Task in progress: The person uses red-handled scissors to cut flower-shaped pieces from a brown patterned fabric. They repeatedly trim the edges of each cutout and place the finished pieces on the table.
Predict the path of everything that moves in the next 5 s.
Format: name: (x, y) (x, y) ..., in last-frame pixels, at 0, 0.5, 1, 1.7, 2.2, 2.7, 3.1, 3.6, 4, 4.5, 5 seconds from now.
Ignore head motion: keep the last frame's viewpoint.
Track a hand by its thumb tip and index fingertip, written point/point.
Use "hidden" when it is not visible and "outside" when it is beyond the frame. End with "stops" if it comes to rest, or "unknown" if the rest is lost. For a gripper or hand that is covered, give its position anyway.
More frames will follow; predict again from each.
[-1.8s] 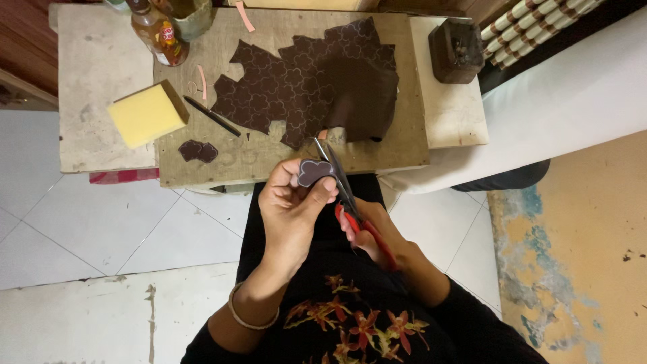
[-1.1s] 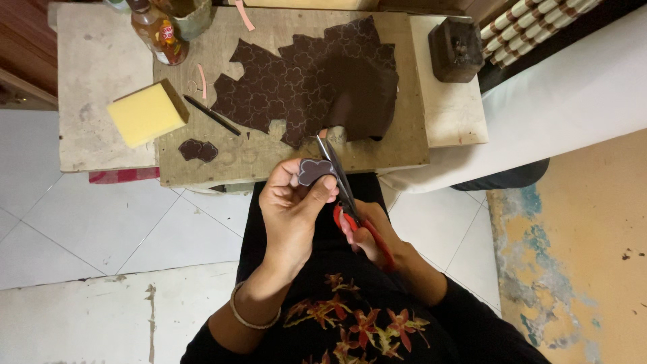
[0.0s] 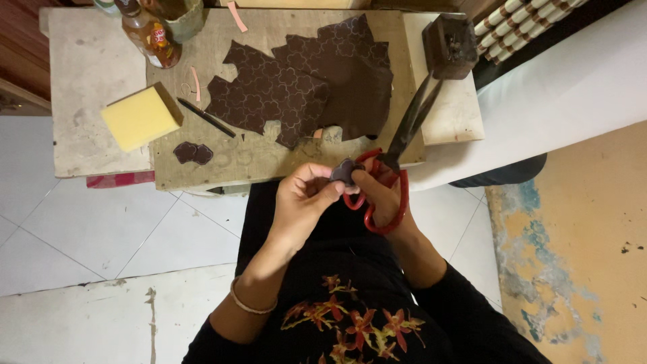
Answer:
red-handled scissors: (389, 162) (384, 169) (370, 188) (353, 203) (353, 204) (367, 186) (353, 191) (353, 198) (348, 206) (346, 213) (353, 208)
brown flower cutout: (345, 173) (337, 188) (316, 179) (314, 176) (315, 178) (301, 168) (299, 160) (289, 149) (288, 151) (220, 156) (184, 153)
left hand: (340, 186)/(341, 177) (337, 186)/(340, 167) (323, 177)/(323, 162) (324, 176)/(313, 160) (326, 175)/(312, 159) (294, 157)/(290, 151) (288, 160)/(287, 149) (292, 162)/(285, 145) (293, 162)/(285, 146) (219, 156)/(210, 155) (180, 154)/(162, 148)
right hand: (357, 173)/(363, 178) (351, 188)/(350, 181) (359, 210)/(351, 193) (352, 233)/(349, 217) (352, 225)/(359, 226) (366, 200)/(361, 209) (349, 212)/(350, 213) (347, 219)/(348, 211) (337, 228)/(349, 219) (339, 232)/(355, 226) (345, 224)/(363, 223)

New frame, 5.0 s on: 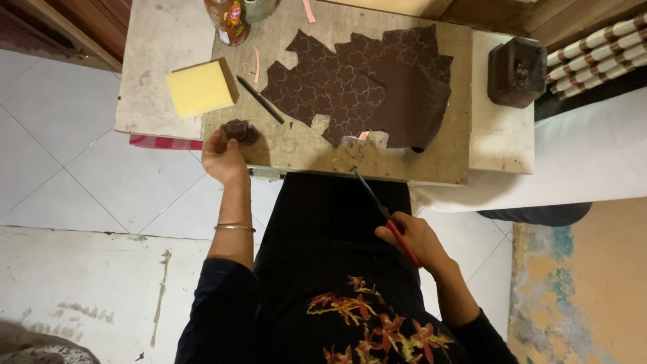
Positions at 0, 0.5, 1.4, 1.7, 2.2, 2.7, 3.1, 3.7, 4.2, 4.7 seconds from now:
red-handled scissors: (387, 216) (386, 219) (386, 219) (386, 219) (377, 207) (380, 198) stops
brown flower cutout: (236, 130) (231, 132) (223, 126) (230, 127) hidden hidden hidden hidden hidden hidden
wide pink strip: (308, 10) (308, 10) (308, 10) (308, 10) (308, 10) (308, 10) (311, 0) (302, 18) (302, 30) (302, 30)
thin pink strip: (257, 65) (257, 65) (257, 65) (257, 65) (257, 65) (257, 65) (257, 65) (258, 57) (258, 51) (278, 41)
left hand: (232, 130)/(216, 121) (241, 132)/(221, 123) (234, 118)/(217, 118) (248, 121)/(226, 121) (247, 84)/(244, 64) (325, 25)/outside (337, 27)/outside (314, 37)/(292, 16) (261, 46)/(250, 44) (280, 34)/(271, 40)
right hand: (377, 231)/(394, 234) (376, 234)/(391, 236) (376, 236)/(394, 238) (376, 236)/(393, 237) (362, 218)/(385, 216) (366, 200)/(388, 188) (367, 194)/(385, 184) (367, 196)/(385, 187) (367, 193)/(387, 183) (367, 196)/(385, 188)

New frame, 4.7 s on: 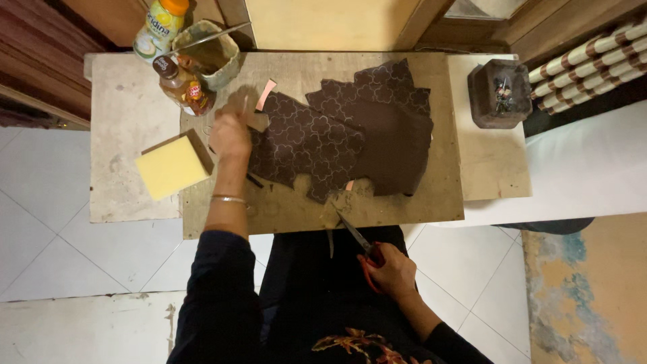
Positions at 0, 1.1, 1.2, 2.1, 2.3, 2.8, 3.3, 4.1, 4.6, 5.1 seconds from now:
red-handled scissors: (369, 250) (380, 249) (389, 275) (373, 250) (372, 249) (374, 251) (378, 259) (425, 308) (416, 302) (372, 327)
brown flower cutout: hidden hidden hidden hidden hidden (306, 142) (336, 251) (368, 323) (365, 317) (320, 294)
wide pink strip: (266, 95) (465, 92) (507, 83) (517, 99) stops
left hand: (244, 105)/(236, 111) (510, 75)/(474, 111) (544, 84)/(534, 101) (234, 133)/(212, 123) (215, 120)/(216, 122) (316, 126)/(320, 119) (331, 248)/(348, 231) (369, 335)/(367, 306) (368, 347)/(374, 318) (331, 296)/(326, 285)
right hand: (357, 255)/(375, 244) (365, 248)/(384, 238) (373, 245)/(389, 242) (363, 255)/(380, 244) (362, 255)/(379, 244) (360, 254)/(380, 244) (363, 265)/(382, 261) (388, 340)/(389, 304) (385, 318)/(382, 310) outside/(356, 326)

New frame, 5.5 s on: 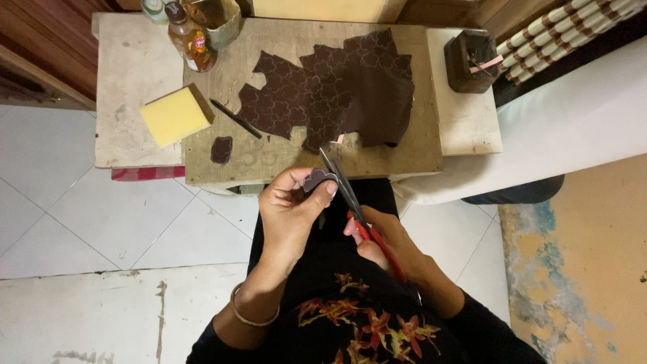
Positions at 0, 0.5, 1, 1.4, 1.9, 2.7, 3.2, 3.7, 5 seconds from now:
red-handled scissors: (361, 219) (360, 219) (362, 212) (355, 217) (353, 216) (345, 213) (370, 203) (377, 204) (386, 171)
brown flower cutout: (319, 182) (318, 180) (315, 178) (316, 178) (315, 179) (311, 179) (203, 148) (197, 152) (197, 152)
brown flower-patterned fabric sheet: (293, 100) (293, 100) (293, 100) (293, 100) (293, 100) (293, 100) (293, 100) (295, 101) (350, 152)
left hand: (330, 185)/(325, 175) (329, 184)/(325, 176) (323, 178)/(323, 168) (320, 175)/(319, 167) (320, 176)/(319, 170) (313, 174)/(313, 169) (210, 134)/(195, 126) (296, 131)/(287, 111) (307, 182)/(343, 189)
right hand: (357, 248)/(353, 232) (363, 251)/(356, 234) (374, 247)/(353, 229) (358, 252)/(344, 227) (357, 248)/(352, 231) (357, 230)/(341, 235) (367, 216)/(360, 219) (375, 218)/(368, 221) (351, 182)/(347, 175)

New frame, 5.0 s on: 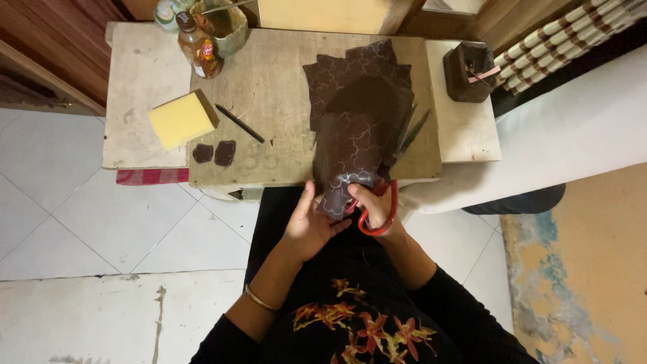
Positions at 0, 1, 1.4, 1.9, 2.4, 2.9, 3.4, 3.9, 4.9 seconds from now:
red-handled scissors: (385, 174) (414, 197) (402, 199) (424, 189) (392, 197) (369, 215) (364, 226) (365, 230) (364, 233)
brown flower-patterned fabric sheet: (351, 157) (294, 194) (289, 180) (292, 179) (288, 176) (253, 159) (256, 156) (258, 151) (264, 144)
left hand: (307, 184)/(343, 192) (346, 225)/(338, 202) (346, 223)/(342, 196) (302, 230)/(321, 192) (331, 225)/(320, 185) (303, 190)/(304, 177) (304, 196)/(307, 187) (319, 199)/(313, 180) (322, 207)/(323, 193)
right hand: (351, 184)/(347, 178) (377, 219)/(376, 190) (370, 219)/(373, 206) (388, 208)/(388, 198) (358, 217)/(364, 205) (359, 242)/(357, 222) (362, 262)/(368, 240) (366, 264)/(372, 243) (372, 267)/(376, 248)

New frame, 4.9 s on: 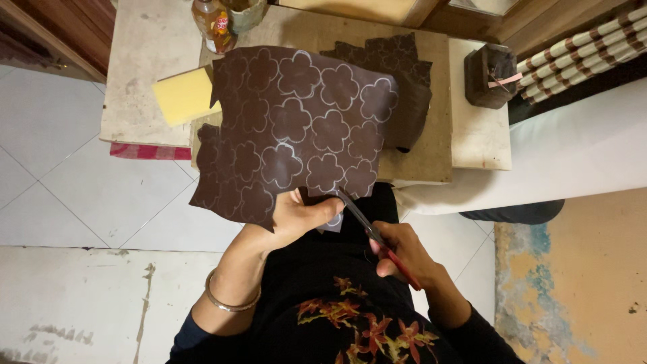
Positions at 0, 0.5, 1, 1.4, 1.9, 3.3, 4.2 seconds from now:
red-handled scissors: (375, 235) (374, 234) (373, 233) (372, 233) (370, 231) (435, 209) (373, 231)
brown flower-patterned fabric sheet: (292, 136) (295, 133) (304, 124) (308, 123) (312, 119) (368, 184) (356, 170)
left hand: (337, 205)/(339, 190) (339, 204)/(339, 182) (343, 201)/(345, 190) (344, 202)/(348, 190) (342, 199)/(345, 191) (335, 171)/(332, 142) (322, 163)/(326, 160)
right hand: (384, 273)/(384, 251) (386, 270)/(384, 253) (381, 267)/(382, 253) (382, 267)/(377, 256) (381, 263)/(368, 253) (386, 210)/(392, 196) (379, 253)/(372, 254)

